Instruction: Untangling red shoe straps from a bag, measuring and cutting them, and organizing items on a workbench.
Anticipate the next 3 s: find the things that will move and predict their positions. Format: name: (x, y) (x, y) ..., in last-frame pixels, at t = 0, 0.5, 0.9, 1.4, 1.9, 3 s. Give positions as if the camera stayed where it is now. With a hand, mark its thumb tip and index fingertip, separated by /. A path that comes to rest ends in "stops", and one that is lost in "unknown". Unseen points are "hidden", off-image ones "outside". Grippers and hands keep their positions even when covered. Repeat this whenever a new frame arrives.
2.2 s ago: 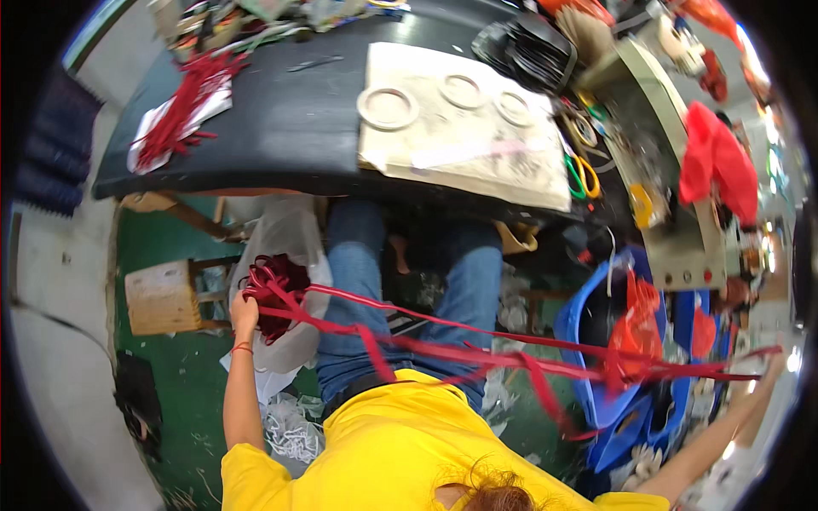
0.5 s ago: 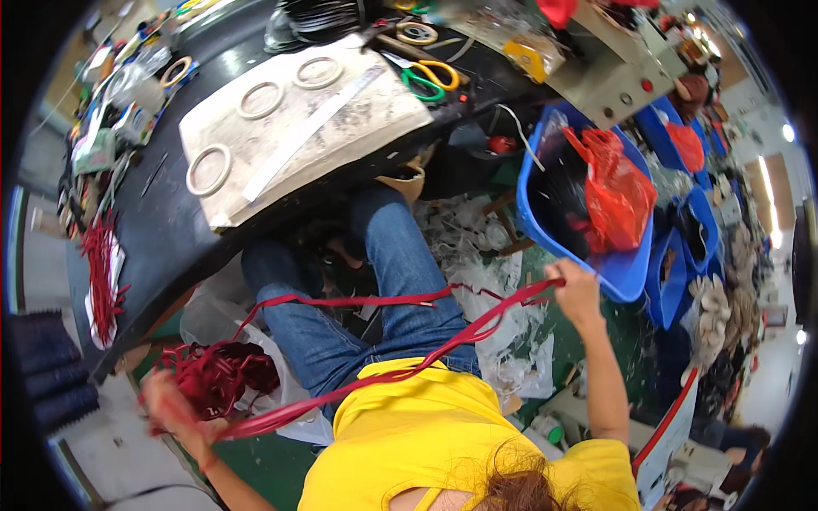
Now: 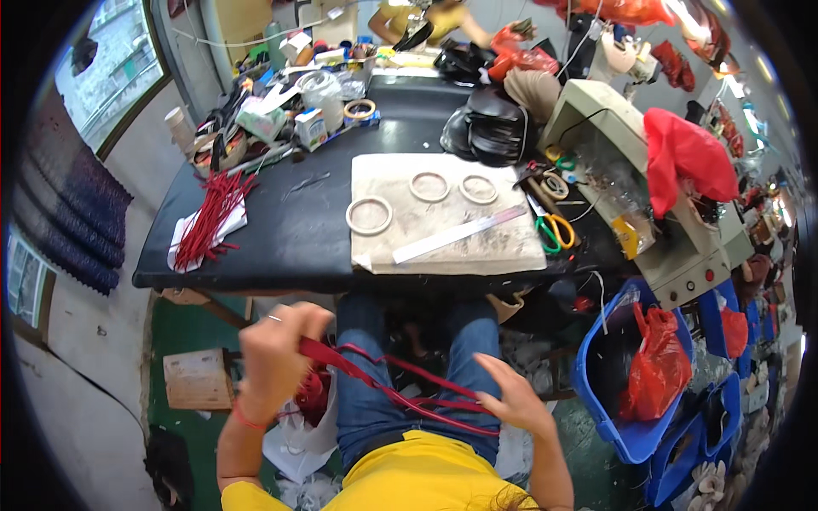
long red strap: (396, 390) (442, 354) (466, 414) (376, 367) (322, 379) (389, 407)
tangled bundle of red straps: (311, 390) (310, 366) (297, 371) (260, 369) (286, 351) (296, 382)
left hand: (319, 320)/(317, 314) (365, 339)/(361, 336) (255, 355)/(247, 347) (217, 307)/(223, 302) (317, 383)/(314, 342) (240, 373)/(236, 365)
right hand: (479, 398)/(479, 356) (543, 357)/(533, 361) (755, 388)/(763, 368) (642, 388)/(648, 396) (321, 408)/(314, 412) (781, 334)/(776, 319)

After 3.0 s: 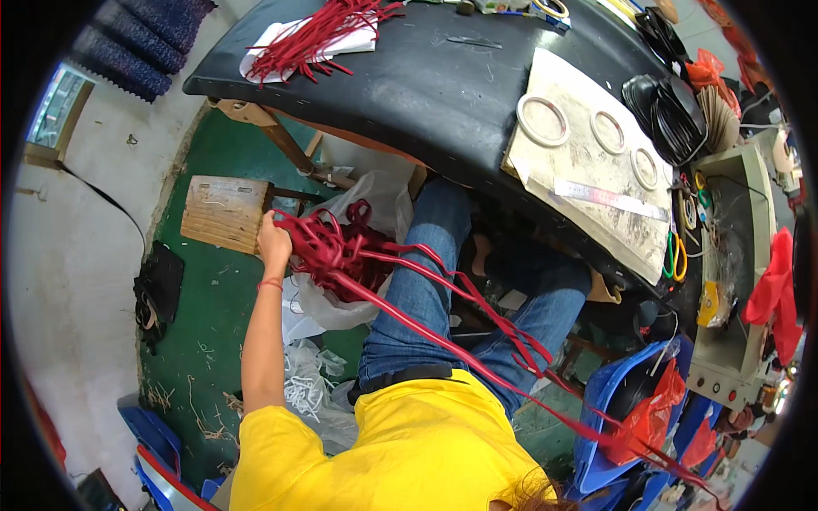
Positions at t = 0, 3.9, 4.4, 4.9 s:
long red strap: (460, 351) (444, 337) (541, 352) (638, 353)
tangled bundle of red straps: (335, 252) (368, 264) stops
left hand: (274, 224)/(272, 213) (267, 196)/(289, 209) (514, 289)/(507, 259) (643, 304)/(645, 298)

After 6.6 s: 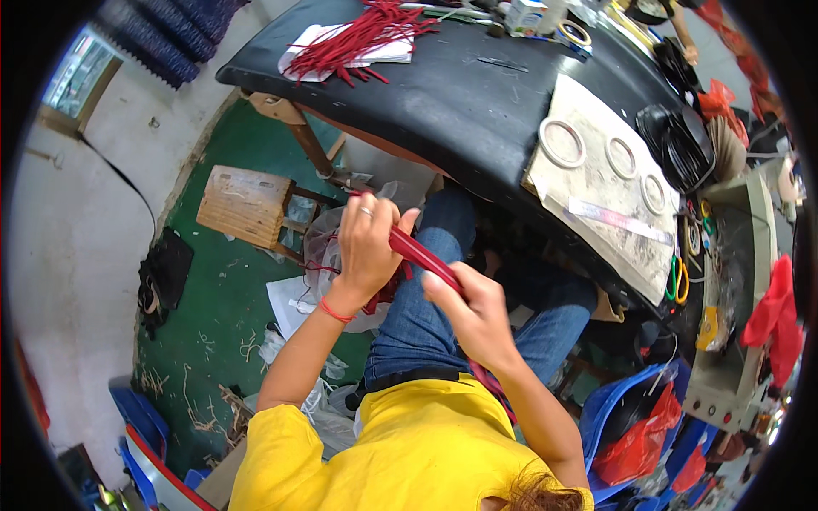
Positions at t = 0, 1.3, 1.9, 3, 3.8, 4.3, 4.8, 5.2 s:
long red strap: (428, 259) (499, 346) (483, 335) (522, 370) (543, 420) (609, 400) (566, 338) (523, 320)
tangled bundle of red straps: (381, 291) (379, 261) (374, 258) (374, 258) hidden hidden (388, 239) (388, 239)
left hand: (414, 218)/(395, 225) (373, 245)/(361, 218) (443, 264)/(445, 217) (373, 249)/(371, 248) unknown

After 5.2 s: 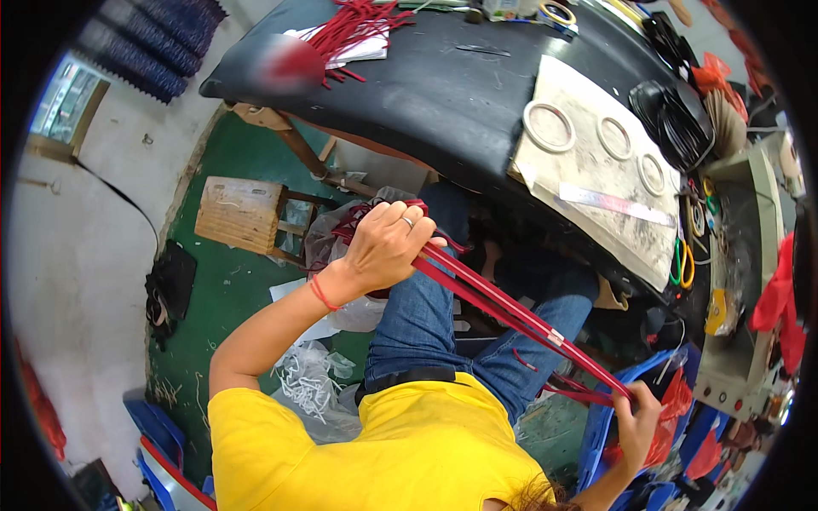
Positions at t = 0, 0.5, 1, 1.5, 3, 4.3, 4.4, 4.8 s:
long red strap: (518, 316) (481, 335) (439, 332) (434, 311) (430, 298) (588, 385) (590, 399) (600, 389)
green and yellow scissors: (681, 255) (681, 255) (687, 261) (520, 331) (509, 318) (738, 454) (717, 445) (708, 437)
left hand: (435, 236)/(422, 231) (380, 261)/(380, 257) (400, 320)/(397, 312) (361, 280)/(364, 269) (371, 240)/(383, 246) (404, 242)/(396, 231) (490, 278)/(491, 237) (553, 364)/(553, 349)
right hand: (619, 395)/(622, 397) (612, 381)/(628, 364) (685, 266)/(701, 252) (503, 342)/(517, 312) (483, 331)/(502, 299) (739, 437)/(742, 419) (698, 421)/(712, 400) (680, 427)/(704, 402)

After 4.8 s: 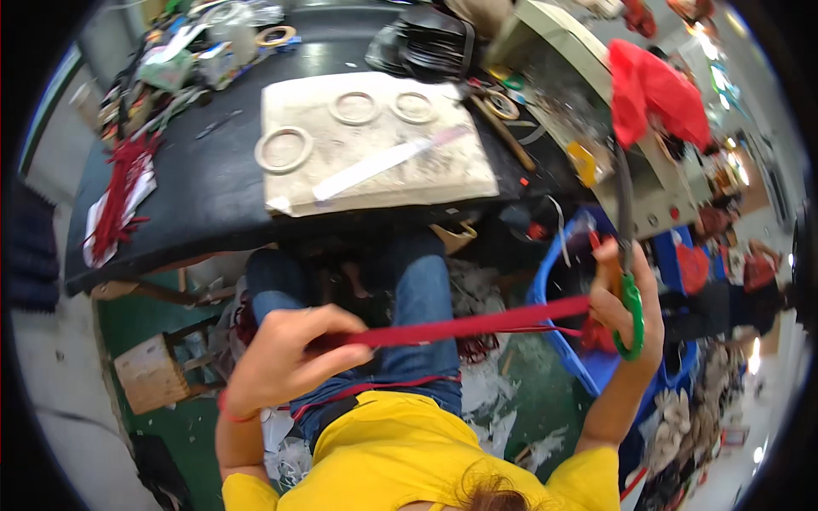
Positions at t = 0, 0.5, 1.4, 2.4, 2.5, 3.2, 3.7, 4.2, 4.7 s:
long red strap: (460, 328) (328, 408) stops
tangled bundle of red straps: (245, 319) (245, 319) (245, 319) (245, 319) (245, 319) (231, 354) (252, 358) (241, 381) (250, 350)
translucent white plastic bag: (236, 330) (236, 330) (234, 352) (250, 353) (234, 349) (220, 363) (246, 364) (230, 378) (226, 355)
green and yellow scissors: (628, 281) (489, 250) (443, 149) stops
left hand: (353, 354)/(346, 342) (289, 436)/(286, 437) (292, 304)/(288, 302) (237, 383)/(242, 382) (226, 397)/(229, 394) (235, 350)/(235, 347) (273, 401)/(269, 398) (265, 352)/(240, 330) (220, 383)/(220, 377)
right hand: (581, 297)/(591, 252) (484, 261)/(484, 235) (252, 314)/(251, 307) (269, 327)/(287, 324) (274, 320)/(290, 317) (259, 309)/(262, 315) (283, 311)/(283, 314) (282, 348)/(280, 344) (265, 312)/(263, 317)

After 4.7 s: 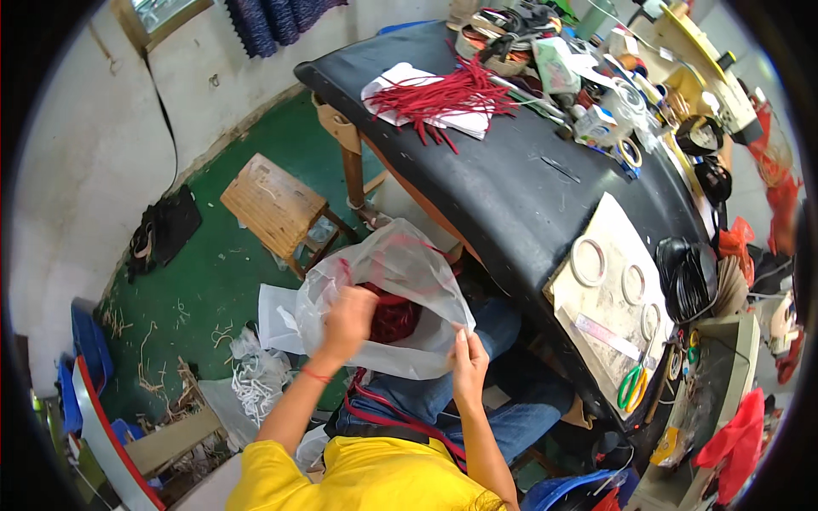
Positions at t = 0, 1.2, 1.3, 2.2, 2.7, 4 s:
tangled bundle of red straps: (390, 316) (381, 355) (380, 358) hidden hidden hidden
translucent white plastic bag: (383, 304) (260, 308) (259, 309) (266, 302) stops
large white tape roll: (588, 262) (588, 262) (588, 262) (617, 325) (623, 428) (532, 466)
left hand: (359, 315)/(362, 311) (148, 301)/(144, 301) (150, 297)/(146, 299) (527, 331)/(550, 302) (602, 419)/(618, 416) (514, 434)/(519, 423)
right hand: (462, 334)/(450, 329) (208, 356)/(204, 345) (211, 363)/(203, 348) (634, 346)/(621, 333) (607, 443)/(612, 432) (528, 455)/(550, 419)

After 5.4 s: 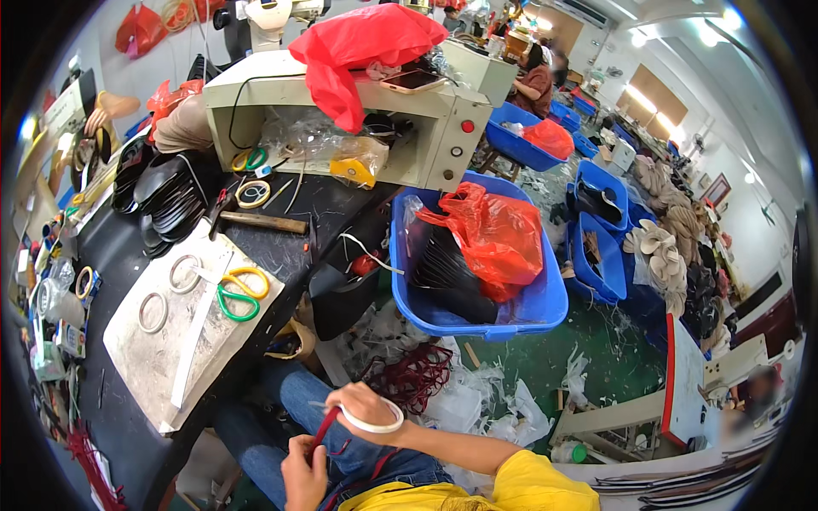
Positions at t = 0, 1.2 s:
long red strap: (323, 431) (299, 426)
large white tape roll: (372, 414) (362, 324)
left hand: (320, 450)/(318, 443) (223, 501)/outside
right hand: (338, 412)/(333, 405) (328, 330)/(335, 318)

